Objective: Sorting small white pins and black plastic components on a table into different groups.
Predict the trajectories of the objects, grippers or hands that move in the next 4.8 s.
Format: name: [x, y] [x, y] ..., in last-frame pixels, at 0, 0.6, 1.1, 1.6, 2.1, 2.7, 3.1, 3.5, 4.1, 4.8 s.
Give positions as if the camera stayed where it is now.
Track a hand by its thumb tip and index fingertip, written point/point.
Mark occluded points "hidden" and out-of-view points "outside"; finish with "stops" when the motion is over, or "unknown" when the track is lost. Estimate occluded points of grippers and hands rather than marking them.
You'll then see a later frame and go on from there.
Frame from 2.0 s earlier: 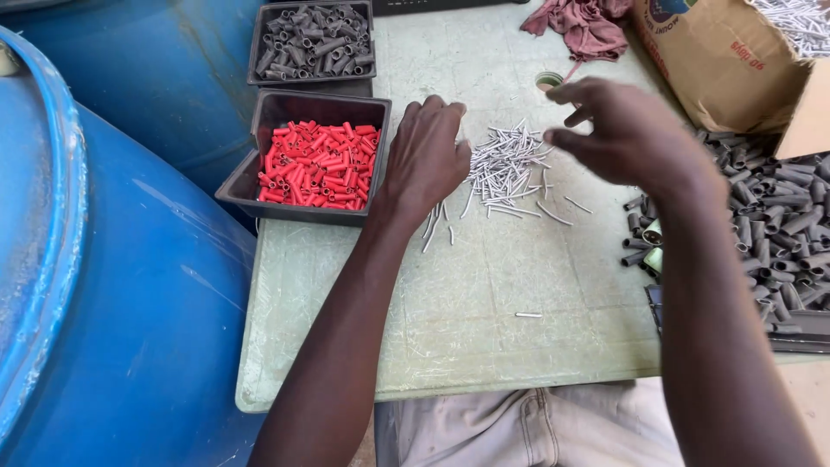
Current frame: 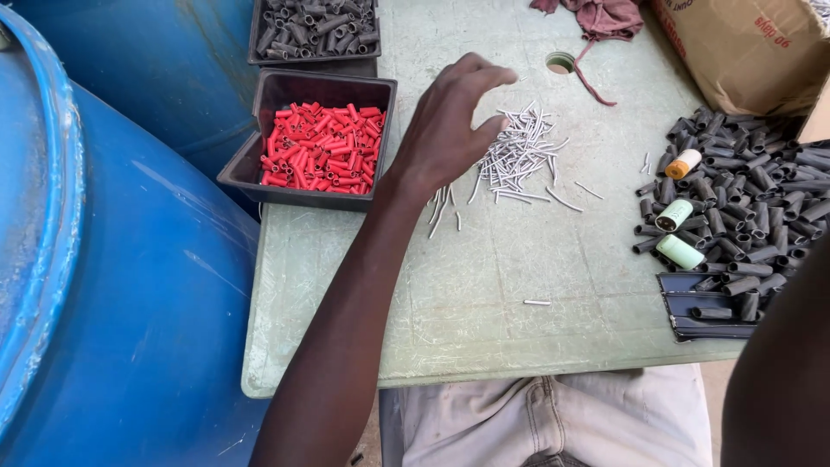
pile of white pins: [516, 153] [505, 156] [501, 140] [501, 144] [495, 141] [504, 146] [494, 166] [517, 169] stops
handful of white pins: hidden hidden hidden hidden hidden hidden [491, 135] [495, 122] [558, 130] outside
left hand: [503, 119]/[516, 79] [482, 177]/[479, 145] [477, 136]/[485, 126] [469, 138]/[481, 111] [473, 153]/[473, 138] [494, 147]/[483, 129] [492, 130]/[485, 129] [464, 98]/[469, 85] [469, 119]/[484, 114] [482, 123]/[494, 124]
right hand: [628, 7]/[617, 6] [513, 187]/[502, 138] [507, 165]/[494, 118] [519, 141]/[514, 93] [498, 179]/[499, 120] [467, 198]/[467, 100] [473, 157]/[481, 110] [487, 135]/[489, 109] [542, 97]/[530, 90] outside

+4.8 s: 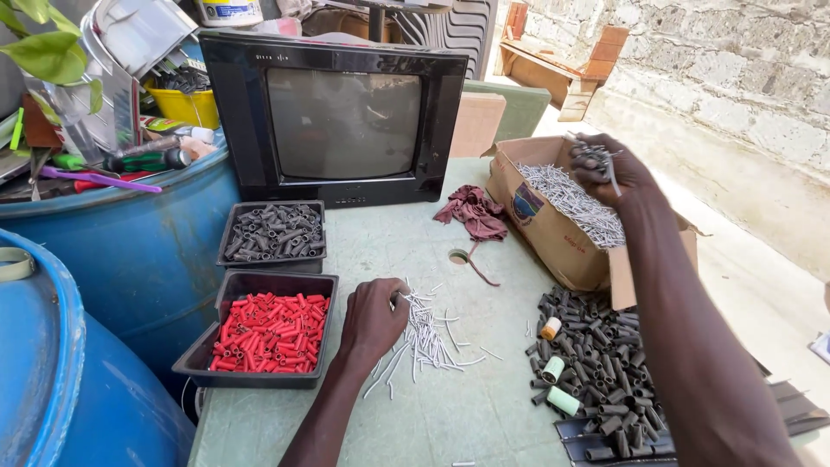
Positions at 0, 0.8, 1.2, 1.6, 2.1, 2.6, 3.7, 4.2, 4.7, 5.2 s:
left hand: [399, 299]/[409, 298] [392, 313]/[403, 293] [391, 313]/[402, 304] [389, 316]/[397, 315] [408, 323]/[408, 322] [396, 313]/[398, 313] [409, 311]/[409, 297] [391, 336]/[387, 324] [389, 321]/[390, 318] [385, 320]/[388, 318]
right hand: [582, 140]/[578, 142] [464, 289]/[444, 275] [425, 310]/[417, 295] [428, 319]/[424, 317] [436, 326]/[439, 328] [416, 316]/[416, 320] [608, 201]/[607, 201] [532, 316]/[529, 313] [533, 308]/[526, 316] [528, 334]/[538, 322]

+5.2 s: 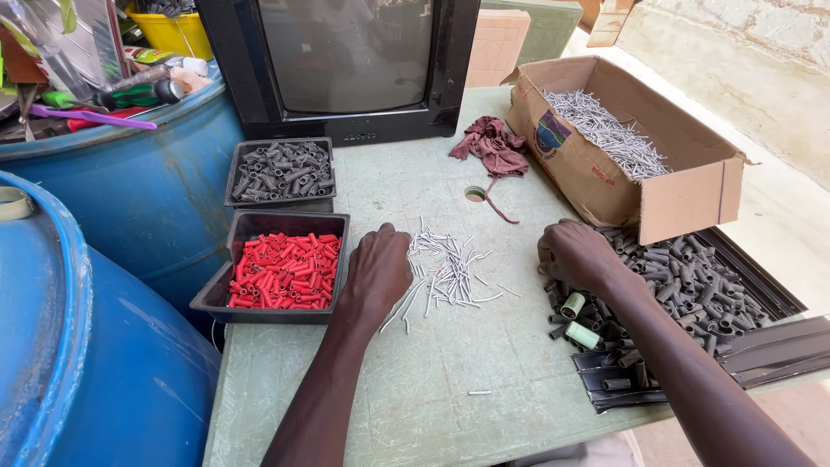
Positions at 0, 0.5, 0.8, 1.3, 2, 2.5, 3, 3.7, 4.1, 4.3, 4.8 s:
pile of white pins: [445, 270] [445, 270] [445, 270] [445, 270] [441, 268] [426, 262] [443, 263] [438, 255] [449, 257] [416, 259] [434, 274]
left hand: [398, 260]/[401, 259] [395, 259]/[398, 256] [398, 258]/[399, 255] [391, 255]/[394, 253] [388, 254]/[392, 256] [393, 238]/[406, 236] [380, 216]/[399, 202] [380, 208]/[393, 193] [375, 205]/[388, 190] [381, 206]/[392, 193] [395, 253]/[403, 237]
right hand: [547, 273]/[558, 261] [543, 259]/[548, 262] [540, 272]/[545, 270] [472, 268]/[469, 262] [468, 326]/[465, 322] [432, 314]/[430, 313] [353, 330]/[349, 304] [399, 308]/[398, 298] [384, 287]/[379, 279] [414, 285]/[410, 286] [451, 254]/[423, 257]

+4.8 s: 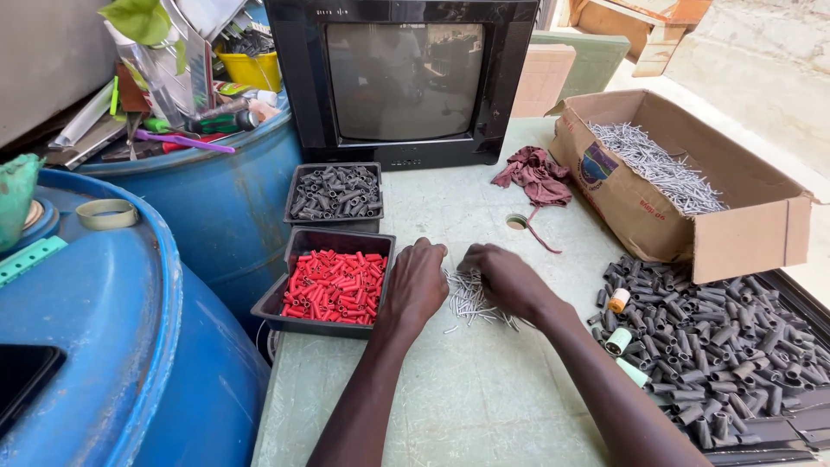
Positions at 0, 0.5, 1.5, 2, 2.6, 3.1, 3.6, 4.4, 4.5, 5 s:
pile of white pins: [472, 296] [484, 299] [484, 299] [484, 299] [488, 297] [480, 300] [475, 301] [482, 304] [486, 307] [491, 314]
handful of white pins: hidden hidden hidden hidden hidden hidden hidden [481, 288] [485, 283] [538, 274]
left hand: [435, 273]/[443, 258] [441, 284]/[450, 276] [447, 312]/[441, 282] [462, 314]/[455, 276] [480, 305]/[479, 284] [462, 300]/[473, 288] [447, 283]/[459, 286] [448, 266]/[460, 269] [445, 261]/[457, 264] [463, 270]/[476, 274]
right hand: [489, 277]/[462, 279] [500, 264]/[485, 266] [544, 301]/[538, 282] [537, 302]/[521, 276] [500, 323]/[492, 288] [476, 326]/[471, 280] [469, 320]/[465, 284] [480, 309]/[473, 297] [483, 304]/[480, 289] [532, 288]/[529, 274]

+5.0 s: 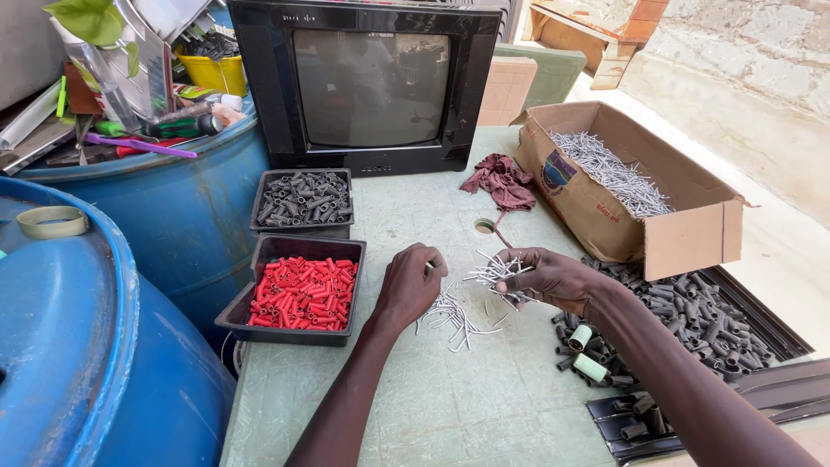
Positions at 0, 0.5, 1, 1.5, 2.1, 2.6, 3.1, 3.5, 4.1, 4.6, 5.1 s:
handful of white pins: [502, 275] [562, 226] hidden hidden hidden hidden hidden hidden hidden hidden hidden
left hand: [431, 273]/[443, 277] [443, 277]/[451, 284] [432, 279]/[444, 284] [417, 294]/[425, 284] [430, 300]/[434, 291] [436, 307]/[444, 305] [409, 310]/[420, 300] [431, 312]/[443, 311] [433, 312]/[444, 307] [433, 305]/[438, 280] [430, 290]/[433, 284]
right hand: [497, 289]/[493, 275] [560, 233]/[548, 220] [658, 212]/[661, 189] [517, 270]/[510, 265] [471, 289]/[469, 284] [461, 335]/[462, 310] [490, 362]/[479, 317] [477, 325]/[474, 315] [464, 341]/[456, 309] [455, 324]/[450, 314] [461, 320]/[448, 314]

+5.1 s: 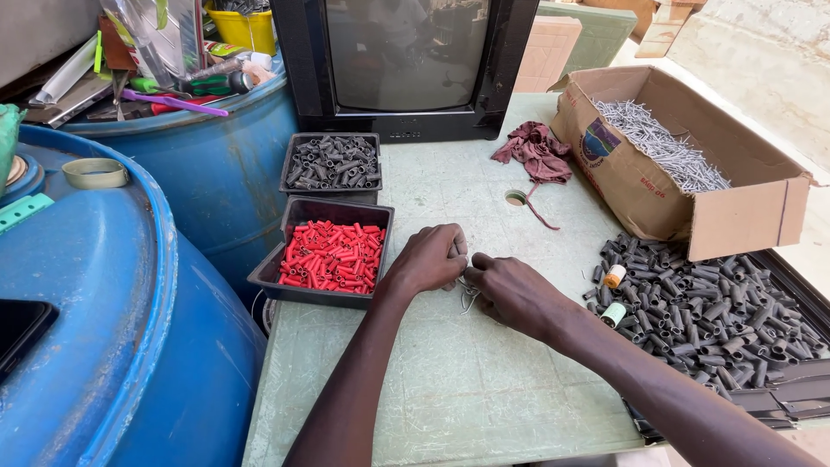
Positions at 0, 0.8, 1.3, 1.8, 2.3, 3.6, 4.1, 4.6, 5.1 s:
pile of white pins: [468, 292] [487, 292] stops
small bunch of white pins: hidden [526, 267] [733, 127] hidden hidden hidden hidden hidden hidden
few white pins: hidden hidden hidden hidden hidden hidden [491, 228] [500, 240] [509, 254]
left hand: [459, 265]/[462, 258] [448, 249]/[452, 253] [449, 250]/[451, 258] [462, 263]/[472, 263] [447, 254]/[453, 235] [439, 240]/[445, 217] [427, 276]/[431, 280] [417, 270]/[420, 273] [453, 258]/[454, 261]
right hand: [489, 297]/[475, 289] [519, 262]/[511, 258] [723, 127]/[726, 129] [547, 268]/[542, 269] [506, 248]/[502, 250] [458, 251]/[455, 249] [494, 210]/[481, 210] [463, 280]/[456, 280] [500, 224]/[487, 251]

